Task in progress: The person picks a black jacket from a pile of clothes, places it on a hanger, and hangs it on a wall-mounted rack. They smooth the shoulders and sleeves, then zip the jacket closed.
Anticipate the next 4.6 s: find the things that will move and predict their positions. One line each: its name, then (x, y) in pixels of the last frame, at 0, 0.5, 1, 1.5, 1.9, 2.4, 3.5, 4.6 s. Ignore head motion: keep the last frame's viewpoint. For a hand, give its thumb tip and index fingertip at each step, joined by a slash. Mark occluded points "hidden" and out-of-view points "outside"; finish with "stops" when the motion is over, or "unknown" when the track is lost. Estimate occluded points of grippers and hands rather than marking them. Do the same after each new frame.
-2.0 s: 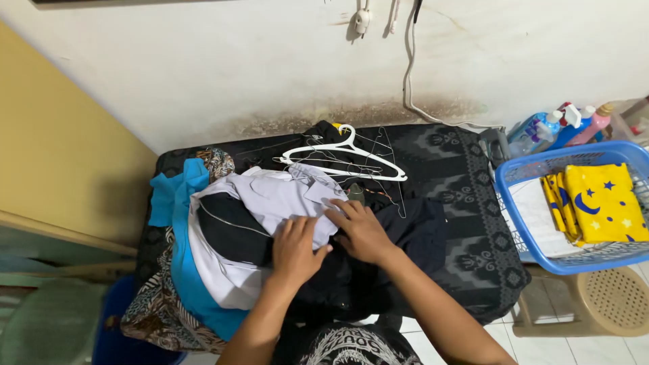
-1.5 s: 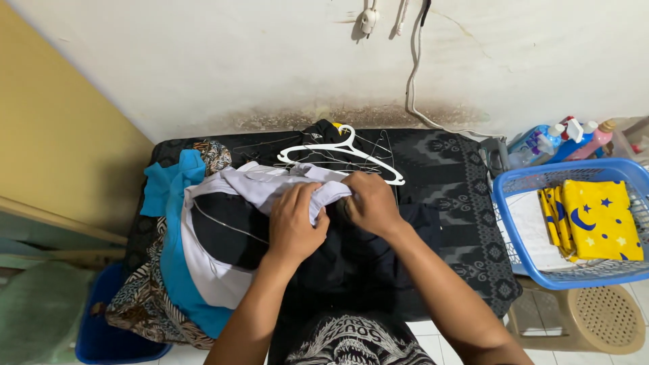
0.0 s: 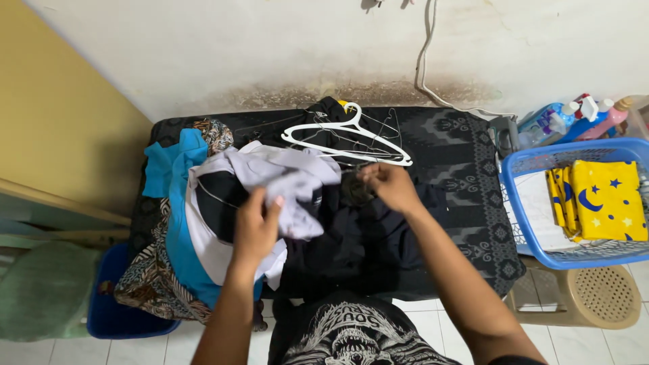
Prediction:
black zip jacket: (289, 238) (289, 238) (290, 229) (282, 233) (265, 229) (280, 252) (321, 213) (390, 187)
grey shirt with yellow badge: (289, 191) (279, 129) (290, 163) (289, 161) (285, 146) (325, 134) (284, 148) (284, 148)
white shirt: (218, 248) (218, 248) (218, 248) (218, 248) (218, 248) (218, 248) (218, 248) (233, 217)
turquoise shirt: (180, 218) (180, 218) (180, 218) (180, 218) (180, 218) (180, 218) (180, 218) (185, 206)
left hand: (282, 202)/(276, 199) (273, 172)/(253, 150) (261, 201)/(237, 159) (261, 216)/(258, 209) (267, 213)/(247, 221) (290, 202)/(268, 180) (254, 186)/(252, 180) (251, 246)/(213, 246)
right hand: (362, 180)/(361, 174) (351, 170)/(342, 151) (323, 217)/(311, 195) (321, 174)/(322, 166) (313, 168)/(316, 125) (389, 121)/(418, 82) (401, 159)/(402, 146) (523, 90)/(527, 73)

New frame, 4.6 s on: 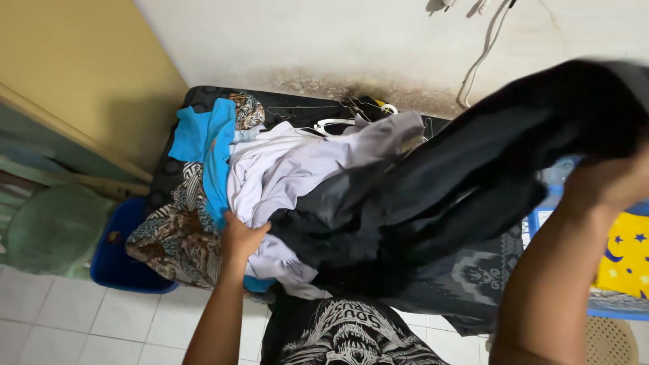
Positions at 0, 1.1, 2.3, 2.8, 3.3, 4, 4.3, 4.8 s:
black zip jacket: (436, 193) (402, 208) (361, 215) (345, 211) (347, 197) (387, 237) (399, 245) (397, 229)
white shirt: (262, 193) (271, 71) stops
turquoise shirt: (215, 172) (252, 118) stops
left hand: (267, 225)/(230, 217) (331, 229)/(331, 196) (369, 206)/(383, 132) (347, 208)/(346, 207) (397, 315)/(408, 269) (388, 194)/(374, 180) (443, 233)/(453, 173) (368, 132)/(361, 137)
right hand: (590, 122)/(597, 105) (453, 194)/(490, 150) (430, 198)/(431, 197) (409, 203)/(402, 183) (464, 180)/(423, 149) (521, 219)/(520, 172) (619, 180)/(621, 167) (493, 200)/(495, 158)

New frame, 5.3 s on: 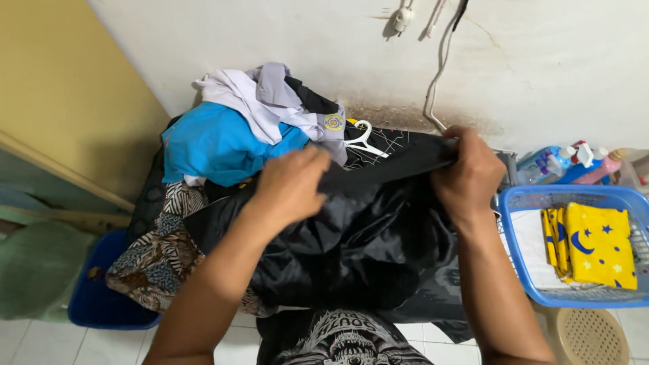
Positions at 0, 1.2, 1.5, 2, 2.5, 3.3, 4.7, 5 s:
black zip jacket: (350, 228) (330, 244) (328, 250) (367, 216) (339, 215) (336, 243) (342, 240) (346, 222)
left hand: (317, 196)/(325, 165) (322, 204)/(322, 184) (322, 207)/(313, 142) (352, 219)/(350, 162) (277, 185)/(279, 137) (299, 247)/(318, 223) (311, 212)/(323, 203) (312, 184)/(322, 178)
right hand: (441, 151)/(447, 134) (369, 265)/(369, 210) (373, 255)/(360, 222) (469, 129)/(488, 129) (417, 200)/(402, 156) (388, 251)/(362, 216) (391, 231)/(377, 211) (381, 192)/(373, 177)

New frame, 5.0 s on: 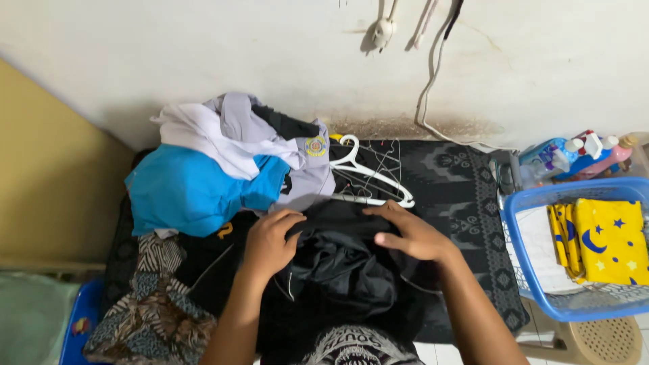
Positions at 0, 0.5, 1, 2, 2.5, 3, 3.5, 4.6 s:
black zip jacket: (340, 264) (341, 254) (349, 267) (338, 327) stops
thin wire hanger: hidden (359, 187) (359, 169) (365, 359) (331, 245) (321, 204) (315, 184) (329, 187)
white plastic hanger: (363, 177) (363, 177) (363, 177) (363, 177) (363, 177) (363, 177) (363, 177) (373, 189)
left hand: (297, 230)/(306, 222) (304, 222)/(313, 215) (304, 238)/(313, 229) (307, 305)/(298, 258) (292, 315)/(286, 277) (304, 307)/(301, 271) (302, 298)/(304, 271) (302, 291)/(305, 270)
right hand: (375, 237)/(365, 213) (390, 205)/(397, 195) (412, 178)/(414, 171) (419, 285)/(418, 285) (412, 225)/(403, 219) (376, 220)/(372, 211) (364, 201)/(364, 189) (427, 205)/(412, 191)

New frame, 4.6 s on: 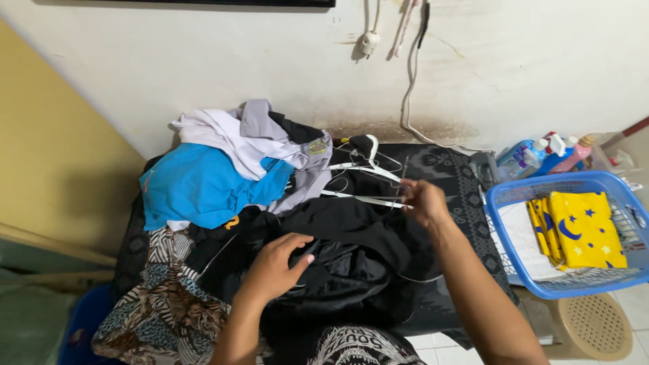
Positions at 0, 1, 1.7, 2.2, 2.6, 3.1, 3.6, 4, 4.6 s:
thin wire hanger: (330, 162) (316, 127) stops
silver wire hanger: hidden (365, 163) (414, 136) (298, 206) (330, 235) (347, 218) (346, 207) (346, 209) (344, 213)
left hand: (308, 259)/(310, 241) (300, 273)/(302, 254) (308, 265)/(309, 248) (327, 237)/(315, 206) (322, 272)/(334, 246) (299, 253)/(294, 217) (294, 244)/(284, 214) (290, 244)/(277, 219) (288, 248)/(274, 224)
right hand: (415, 190)/(401, 180) (384, 166)/(386, 169) (458, 185)/(454, 177) (326, 295)/(315, 269) (384, 230)/(373, 184) (404, 246)/(402, 201) (405, 233)/(415, 211) (405, 230)/(412, 209) (410, 238)/(410, 219)

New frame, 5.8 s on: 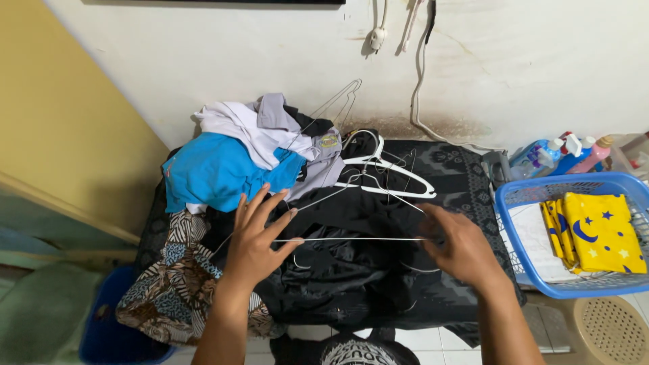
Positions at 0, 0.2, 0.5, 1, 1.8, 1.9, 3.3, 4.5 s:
black zip jacket: (345, 259) (345, 259) (345, 259) (347, 253) (348, 241) (351, 239) (329, 209) (359, 227)
silver wire hanger: (355, 215) (359, 218) (364, 221) (381, 223) (401, 208) (403, 208) (354, 191) (340, 169)
left hand: (305, 236)/(297, 209) (305, 233)/(301, 206) (312, 238)/(312, 216) (291, 224)/(294, 225) (304, 171)/(305, 162) (309, 161)/(310, 151) (299, 158)/(287, 155) (278, 166)/(264, 178)
right hand: (426, 246)/(421, 209) (419, 260)/(419, 238) (423, 263)/(428, 248) (440, 269)/(446, 259) (450, 260)/(468, 258) (451, 260)/(471, 259) (370, 233)/(387, 232) (416, 195)/(409, 188)

